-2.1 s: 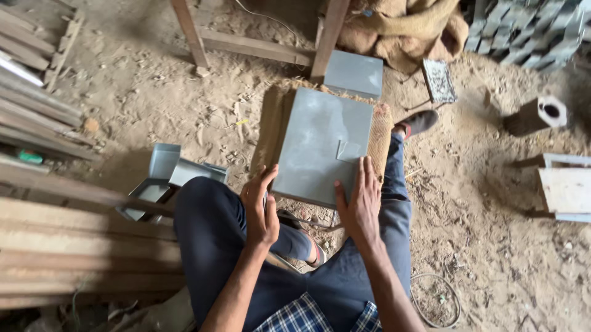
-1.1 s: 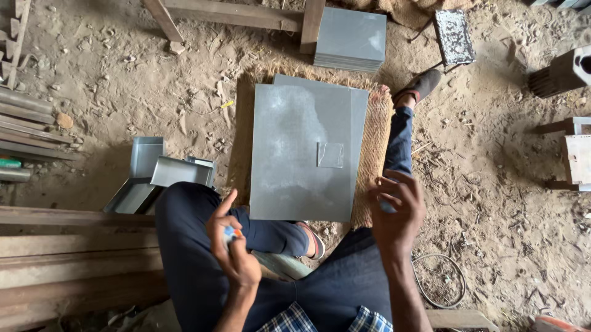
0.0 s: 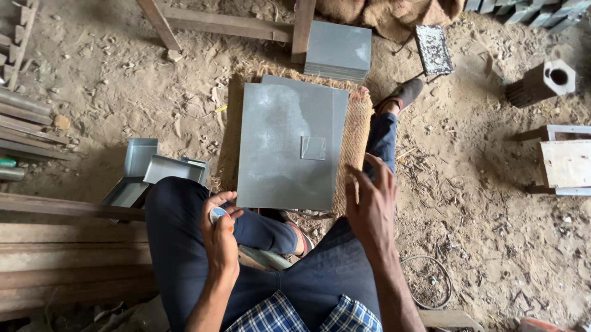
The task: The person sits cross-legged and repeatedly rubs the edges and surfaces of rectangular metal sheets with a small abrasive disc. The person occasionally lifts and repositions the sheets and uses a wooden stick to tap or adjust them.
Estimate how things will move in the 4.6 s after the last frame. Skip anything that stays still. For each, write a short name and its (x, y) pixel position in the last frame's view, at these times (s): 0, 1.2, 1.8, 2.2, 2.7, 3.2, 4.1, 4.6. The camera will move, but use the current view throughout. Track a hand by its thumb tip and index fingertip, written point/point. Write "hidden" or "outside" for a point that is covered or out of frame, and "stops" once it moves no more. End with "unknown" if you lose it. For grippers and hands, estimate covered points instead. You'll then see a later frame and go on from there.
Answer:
large grey metal sheet: (287, 147) (303, 142) (301, 147) stops
small square metal piece: (313, 148) (286, 200) (301, 196) (296, 201) (290, 206) (281, 207) stops
small orange and blue abrasive disc: (218, 216) (256, 215) (251, 212) (255, 213) (246, 210) (251, 222) (256, 230) (256, 229)
left hand: (230, 219)/(232, 196) (274, 208)/(272, 209) (259, 199)/(269, 202) (272, 208)/(272, 207) (257, 200)/(260, 199) (260, 215)/(266, 204) (266, 222)/(270, 210) (266, 221)/(267, 207)
right hand: (348, 177)/(349, 163) (290, 225)/(294, 191) (319, 203)/(316, 206) (313, 210)/(316, 214) (292, 221)/(297, 205) (284, 228)/(290, 195) (284, 228)/(287, 198) (284, 233)/(291, 191)

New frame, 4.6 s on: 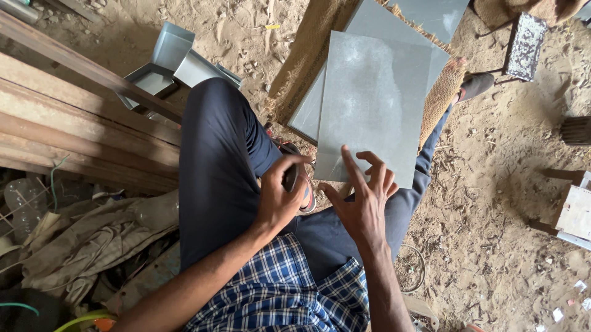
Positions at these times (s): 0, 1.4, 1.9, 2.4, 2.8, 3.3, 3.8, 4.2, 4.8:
small orange and blue abrasive disc: (290, 178) (373, 183) (364, 176) (363, 178) (362, 175) (362, 178) (365, 179) (363, 172) (363, 183)
left hand: (304, 173)/(309, 160) (339, 167)/(339, 169) (340, 165)/(343, 165) (339, 169)/(338, 173) (339, 169)/(339, 173) (339, 169)/(339, 173) (342, 169)/(338, 176) (339, 170)/(334, 177) (340, 168)/(326, 178)
right hand: (320, 193)/(345, 153) (374, 186)/(396, 171) (362, 178)/(376, 164) (361, 178)/(374, 166) (360, 175)/(374, 167) (361, 175)/(375, 168) (362, 175)/(377, 169) (361, 169)/(374, 166) (360, 181)/(372, 175)

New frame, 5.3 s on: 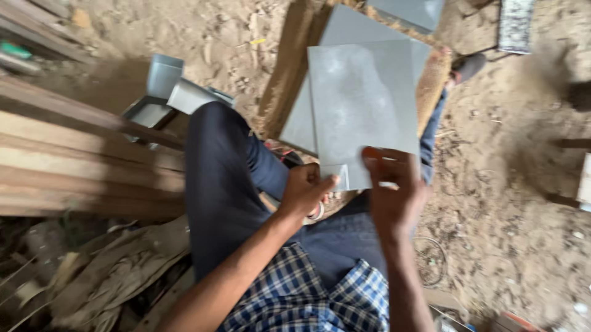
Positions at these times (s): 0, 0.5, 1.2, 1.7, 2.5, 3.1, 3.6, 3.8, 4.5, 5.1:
large grey metal sheet: (365, 115) (348, 123) (369, 141) (364, 141) (356, 137) (351, 136) (349, 135) (349, 137) (353, 138) (360, 144)
small square metal piece: (334, 177) (293, 168) (303, 161) (300, 161) (294, 156) (296, 158) (295, 157) (293, 157) (293, 158) (268, 153)
small orange and blue abrasive disc: (371, 160) (378, 188) (382, 205) (343, 164) (304, 145) (312, 153) (310, 149) (300, 140) (299, 139) (405, 165)
left hand: (337, 177)/(325, 187) (294, 169)/(276, 158) (307, 166)/(296, 144) (303, 167)/(296, 146) (301, 163)/(295, 146) (300, 161)/(296, 144) (299, 162)/(293, 144) (299, 162)/(293, 145) (300, 164)/(295, 147) (263, 151)/(268, 151)
right hand: (372, 159)/(380, 152) (383, 186)/(388, 180) (391, 205)/(396, 201) (347, 172)/(349, 165) (307, 153)/(307, 147) (311, 154)/(311, 147) (310, 156)/(309, 144) (303, 147)/(302, 137) (303, 148)/(303, 141) (403, 165)/(411, 166)

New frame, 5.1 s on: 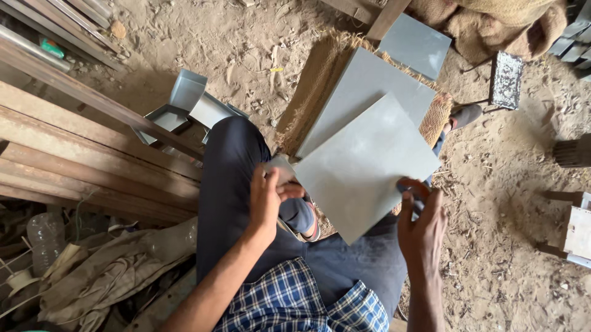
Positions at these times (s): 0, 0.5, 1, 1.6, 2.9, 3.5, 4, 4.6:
large grey metal sheet: (368, 167) (376, 158) (379, 160) (365, 158) (360, 153) (363, 154) (357, 155) (375, 147)
small square metal piece: (280, 171) (303, 191) (311, 195) (311, 193) (311, 193) (313, 191) (308, 193) (331, 189)
small orange and blue abrasive disc: (410, 190) (399, 206) (393, 211) (373, 175) (373, 175) (373, 175) (373, 175) (359, 189)
left hand: (275, 168)/(279, 169) (297, 191)/(289, 180) (310, 188)/(306, 187) (306, 196)/(299, 186) (283, 186)/(290, 182) (281, 189)/(290, 185) (309, 188)/(301, 197) (332, 188)/(325, 192)
right hand: (408, 190)/(415, 192) (398, 209)/(409, 195) (390, 212)/(400, 200) (375, 192)/(403, 167) (311, 213)/(316, 179) (315, 215)/(324, 178) (373, 182)/(390, 168) (355, 194)/(364, 186)

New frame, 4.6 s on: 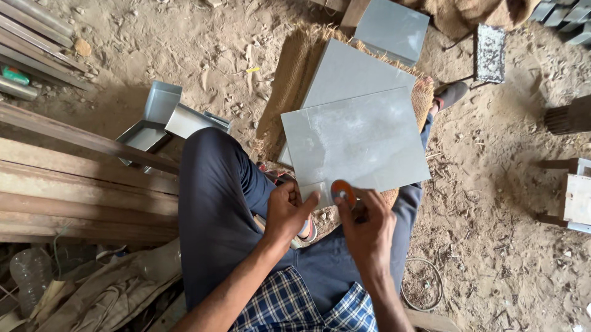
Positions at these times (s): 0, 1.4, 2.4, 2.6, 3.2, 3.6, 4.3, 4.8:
large grey metal sheet: (356, 148) (353, 142) (356, 140) (357, 143) (357, 159) (347, 183) (341, 185) (336, 184)
small square metal piece: (316, 196) (312, 192) (316, 190) (314, 192) (299, 190) (281, 175) stops
small orange and blue abrasive disc: (343, 194) (332, 177) (342, 199) (337, 186) (389, 200) (360, 222) (304, 173) (307, 176)
left hand: (317, 194)/(310, 200) (318, 188)/(313, 195) (320, 189)/(316, 193) (319, 192)/(317, 193) (304, 188)/(302, 187) (286, 177)/(275, 163) (288, 178)/(278, 167) (289, 177)/(279, 168)
right hand: (339, 200)/(347, 191) (328, 182)/(330, 172) (338, 196)/(340, 192) (333, 187)/(336, 173) (386, 207)/(393, 191) (360, 223)/(360, 218) (303, 177)/(309, 170) (307, 179)/(311, 178)

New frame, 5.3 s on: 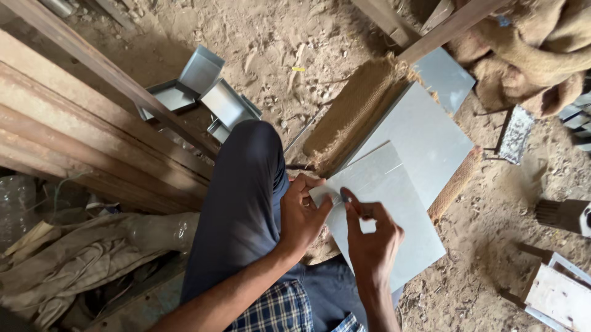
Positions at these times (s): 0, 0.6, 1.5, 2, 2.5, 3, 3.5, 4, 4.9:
large grey metal sheet: (380, 219) (382, 224) (386, 226) (399, 229) (433, 218) (411, 197) (411, 191) stops
small square metal piece: (325, 196) (323, 195) (322, 195) (315, 183) (354, 194) (314, 193) (319, 194) (315, 192) (290, 186)
small orange and blue abrasive disc: (351, 200) (342, 185) (338, 175) (423, 243) (429, 243) (402, 224) (429, 235) (429, 225) (442, 193)
left hand: (329, 198)/(324, 186) (331, 195)/(325, 184) (332, 196)/(326, 185) (322, 184)/(317, 177) (356, 195)/(354, 189) (316, 195)/(309, 193) (321, 191)/(321, 179) (318, 190)/(310, 175) (298, 174)/(290, 156)
right hand: (349, 203)/(353, 204) (340, 189)/(346, 189) (338, 183)/(345, 182) (421, 248)/(422, 242) (430, 243)/(433, 236) (402, 230)/(401, 233) (438, 240)/(437, 231) (413, 225)/(436, 214) (433, 194)/(453, 190)

